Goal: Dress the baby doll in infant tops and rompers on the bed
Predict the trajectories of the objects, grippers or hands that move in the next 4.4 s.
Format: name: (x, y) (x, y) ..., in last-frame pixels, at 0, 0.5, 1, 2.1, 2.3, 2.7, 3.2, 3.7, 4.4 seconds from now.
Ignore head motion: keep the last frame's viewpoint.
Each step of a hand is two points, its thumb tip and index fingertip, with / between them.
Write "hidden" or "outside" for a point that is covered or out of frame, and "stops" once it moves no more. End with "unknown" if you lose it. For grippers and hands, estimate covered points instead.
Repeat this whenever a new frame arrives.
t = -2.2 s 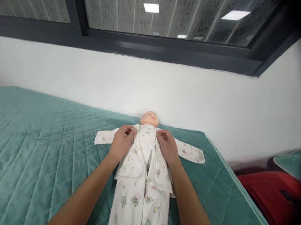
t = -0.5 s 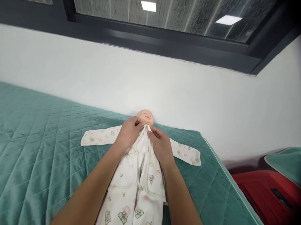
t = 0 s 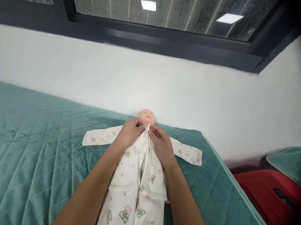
left hand: (146, 125)/(146, 129) (147, 127)/(146, 130) (145, 131)/(149, 128) (140, 127)/(149, 127) (139, 127)/(145, 130) (135, 128)/(142, 128) (135, 137)/(139, 134) (140, 138)/(141, 142) (142, 140)/(143, 139)
right hand: (149, 131)/(148, 126) (144, 134)/(148, 128) (143, 135)/(147, 129) (149, 132)/(144, 129) (148, 132)/(145, 129) (154, 134)/(151, 132) (143, 152)/(148, 146) (148, 145)/(149, 145) (148, 144)/(147, 143)

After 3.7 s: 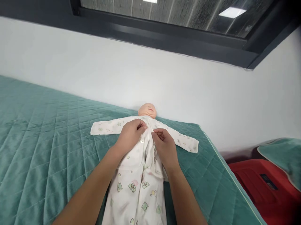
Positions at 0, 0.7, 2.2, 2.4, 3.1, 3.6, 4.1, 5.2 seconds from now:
left hand: (145, 127)/(146, 130) (147, 128)/(148, 128) (149, 131)/(148, 131) (147, 131)/(147, 131) (143, 128)/(145, 128) (142, 146)/(139, 148) (152, 140)/(149, 142) (148, 143)/(144, 144)
right hand: (152, 132)/(153, 133) (153, 131)/(151, 131) (144, 138)/(148, 131) (143, 138)/(148, 130) (153, 130)/(151, 132) (150, 144)/(161, 152) (152, 135)/(153, 148) (151, 134)/(149, 147)

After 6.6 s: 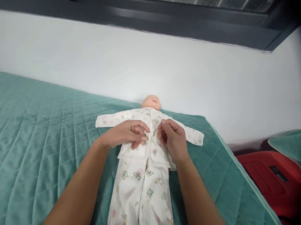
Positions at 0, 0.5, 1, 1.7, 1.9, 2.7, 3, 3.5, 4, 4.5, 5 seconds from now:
left hand: (147, 139)/(150, 133) (146, 131)/(152, 132) (149, 132)/(149, 139) (155, 118)/(157, 109) (153, 118)/(155, 109) (151, 115)/(155, 109) (149, 116)/(151, 110) (128, 149)/(131, 135) (121, 159)/(127, 156) (113, 161)/(118, 156) (101, 126)/(101, 116)
right hand: (162, 120)/(160, 131) (153, 128)/(152, 121) (153, 131)/(151, 123) (154, 125)/(156, 112) (154, 123)/(154, 112) (158, 119)/(156, 113) (157, 131)/(158, 119) (167, 174)/(166, 154) (171, 167)/(169, 162) (168, 170)/(167, 166) (188, 143)/(190, 138)

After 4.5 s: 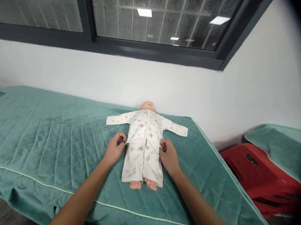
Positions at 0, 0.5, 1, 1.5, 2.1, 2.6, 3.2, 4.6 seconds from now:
left hand: (122, 143)/(126, 140) (110, 123)/(110, 116) (106, 123)/(107, 115) (107, 124)/(109, 118) (113, 119)/(112, 116) (112, 119)/(111, 117) (112, 119)/(111, 118) (111, 119)/(109, 118)
right hand: (161, 149)/(160, 145) (175, 133)/(176, 130) (178, 131)/(181, 128) (182, 132)/(183, 130) (185, 130)/(185, 125) (186, 127)/(186, 121) (184, 127)/(186, 121) (177, 137)/(182, 130)

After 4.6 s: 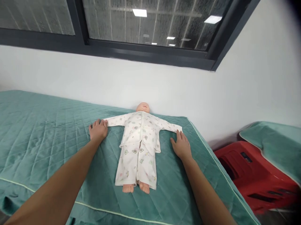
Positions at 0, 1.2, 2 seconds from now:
left hand: (106, 122)/(104, 120) (118, 181)/(121, 181) (135, 191)/(144, 181)
right hand: (172, 138)/(177, 130) (137, 182)/(133, 182) (153, 191)/(152, 179)

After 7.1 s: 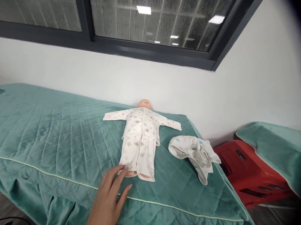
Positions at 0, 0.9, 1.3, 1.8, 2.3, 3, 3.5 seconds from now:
left hand: (125, 184)/(128, 168) (140, 153)/(143, 151) (143, 106)/(145, 107) (143, 108)/(146, 108) (143, 108)/(147, 108) (144, 111)/(146, 113) (144, 113)/(146, 112)

